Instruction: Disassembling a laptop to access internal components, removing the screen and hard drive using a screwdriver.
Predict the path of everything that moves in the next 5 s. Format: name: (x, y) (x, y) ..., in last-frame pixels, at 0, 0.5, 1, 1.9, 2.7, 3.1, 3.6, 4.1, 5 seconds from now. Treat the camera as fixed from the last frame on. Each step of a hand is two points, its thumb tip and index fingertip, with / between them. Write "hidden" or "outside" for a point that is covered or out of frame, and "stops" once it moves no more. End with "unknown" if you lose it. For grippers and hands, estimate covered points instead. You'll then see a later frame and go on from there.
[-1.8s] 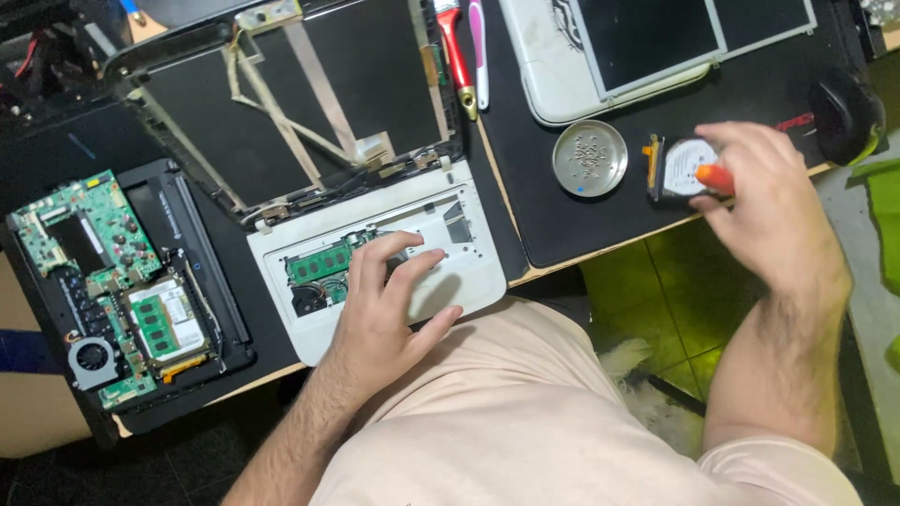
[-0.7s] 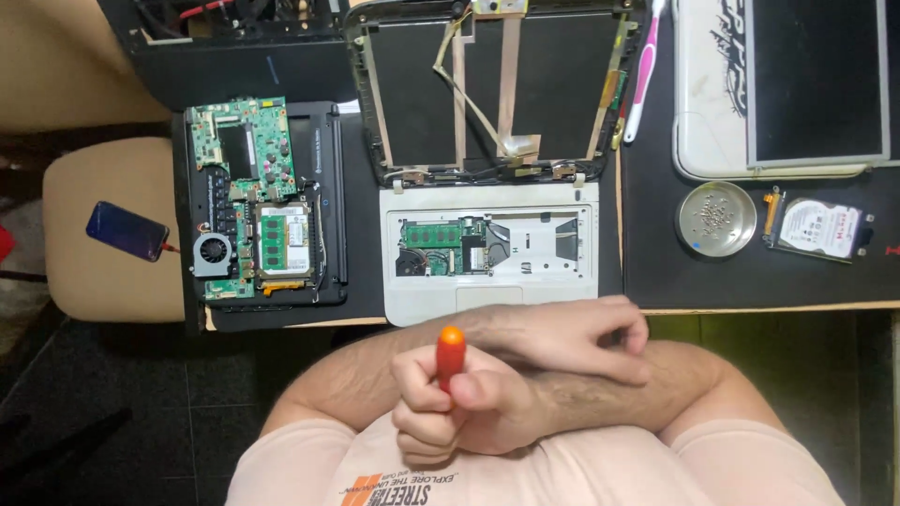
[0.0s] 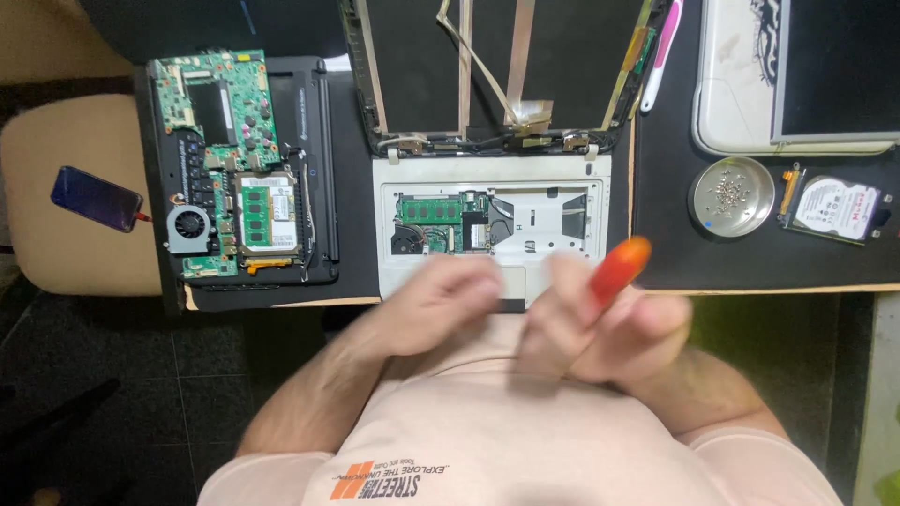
red and orange screwdriver: (613, 275) (681, 222) (670, 221) (655, 168) (638, 168) (628, 174) (632, 166) (659, 163) (647, 168)
left hand: (494, 288)/(490, 311) (391, 232)/(380, 205) (373, 257)/(385, 160) (458, 259)/(427, 185) (460, 249)/(430, 190) (460, 245)/(429, 189) stops
right hand: (644, 317)/(599, 318) (662, 217)/(659, 206) (682, 211)/(665, 202) (626, 163)/(679, 131) (615, 167)/(645, 140) (629, 167)/(632, 146) (624, 175)/(651, 134) (682, 153)/(680, 137) (659, 159)/(654, 147)

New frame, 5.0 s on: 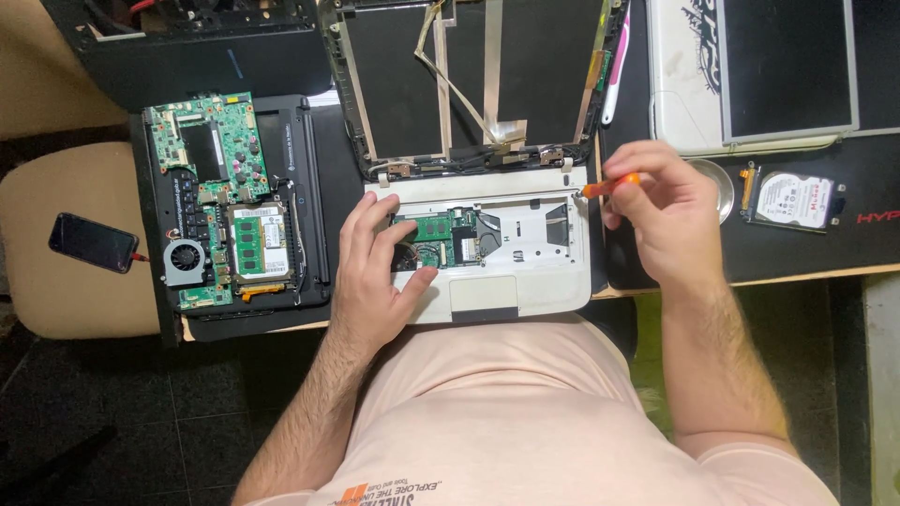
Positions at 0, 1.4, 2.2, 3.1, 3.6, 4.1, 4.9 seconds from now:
red and orange screwdriver: (610, 186) (603, 180) (751, 193) (637, 248) (607, 257) (594, 262) (602, 261)
right hand: (619, 177)/(614, 167) (626, 171)/(598, 163) (780, 191)/(777, 171) (608, 259)/(673, 215) (582, 257)/(625, 231) (583, 268)/(589, 245) (619, 263)/(605, 253)

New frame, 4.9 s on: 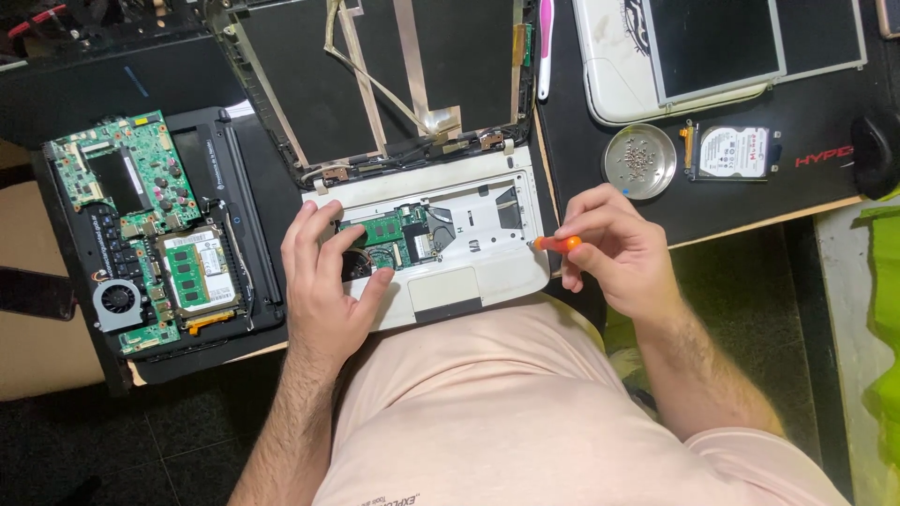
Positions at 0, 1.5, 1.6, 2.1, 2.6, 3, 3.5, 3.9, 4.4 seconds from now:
red and orange screwdriver: (557, 243) (565, 240) (562, 233) (563, 238) (557, 232) (561, 224) (562, 227) (564, 251) (561, 231)
right hand: (573, 243)/(559, 234) (564, 249)/(568, 227) (580, 225)/(554, 228) (586, 231)/(560, 218) (569, 227)/(547, 222) (565, 229)/(549, 199) (567, 235)/(554, 208) (560, 267)/(568, 217) (570, 232)/(546, 208)

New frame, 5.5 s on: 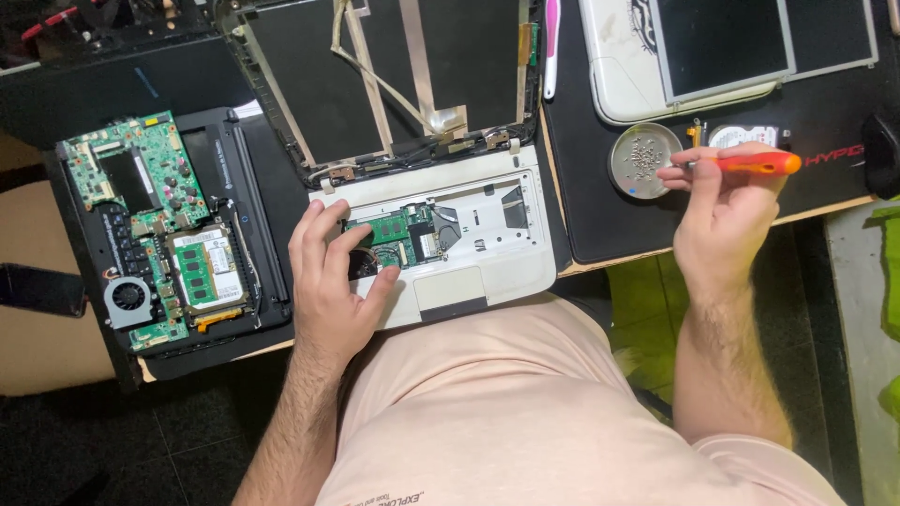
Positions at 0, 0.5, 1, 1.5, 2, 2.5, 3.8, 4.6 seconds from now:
red and orange screwdriver: (738, 163) (678, 200) (491, 232) (477, 242) (455, 264) (457, 275) (446, 263) (446, 272)
right hand: (706, 157)/(719, 152) (622, 186)/(644, 189) (464, 243)/(474, 233) (461, 257)/(478, 212) (447, 277)/(451, 244) (458, 290)/(457, 252) (460, 251)/(428, 260) (441, 281)/(441, 262)

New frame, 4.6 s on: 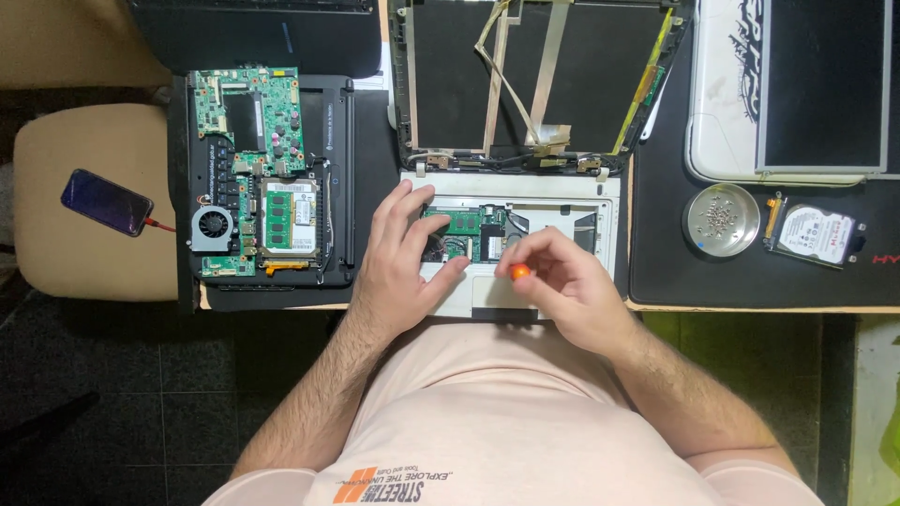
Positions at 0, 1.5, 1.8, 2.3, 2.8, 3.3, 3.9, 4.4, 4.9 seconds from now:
red and orange screwdriver: (517, 271) (543, 251) (563, 251) (792, 232) (798, 219) (563, 198) (438, 175) (436, 176) (419, 200)
left hand: (472, 256)/(448, 219) (472, 255)/(448, 218) (471, 256)/(447, 219) (464, 255)/(446, 220) (464, 250)/(441, 202) (432, 248)/(400, 194) (407, 240)/(411, 208) stops
right hand: (512, 278)/(513, 262) (549, 260)/(529, 227) (586, 256)/(564, 231) (744, 221)/(760, 213) (749, 206)/(761, 203) (553, 209)/(584, 157) (442, 192)/(431, 150) (440, 190)/(426, 151) (422, 201)/(407, 177)

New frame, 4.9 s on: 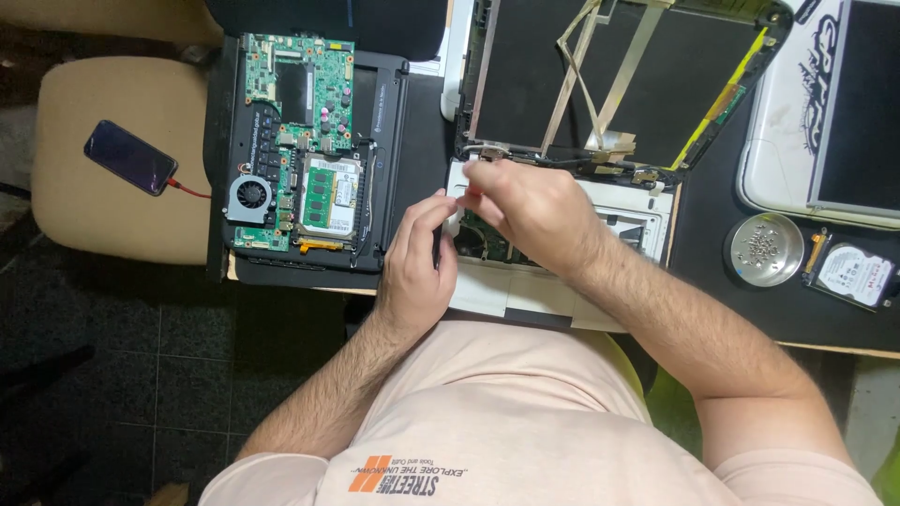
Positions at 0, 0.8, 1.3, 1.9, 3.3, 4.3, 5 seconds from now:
red and orange screwdriver: (468, 193) (475, 187) (478, 181) (472, 173) (478, 161) (838, 247) (834, 267)
right hand: (469, 195)/(462, 168) (466, 200)/(470, 165) (461, 197)/(473, 163) (487, 161)/(454, 154) (468, 177)/(455, 149) (799, 233)/(804, 229) (808, 251)/(778, 253)

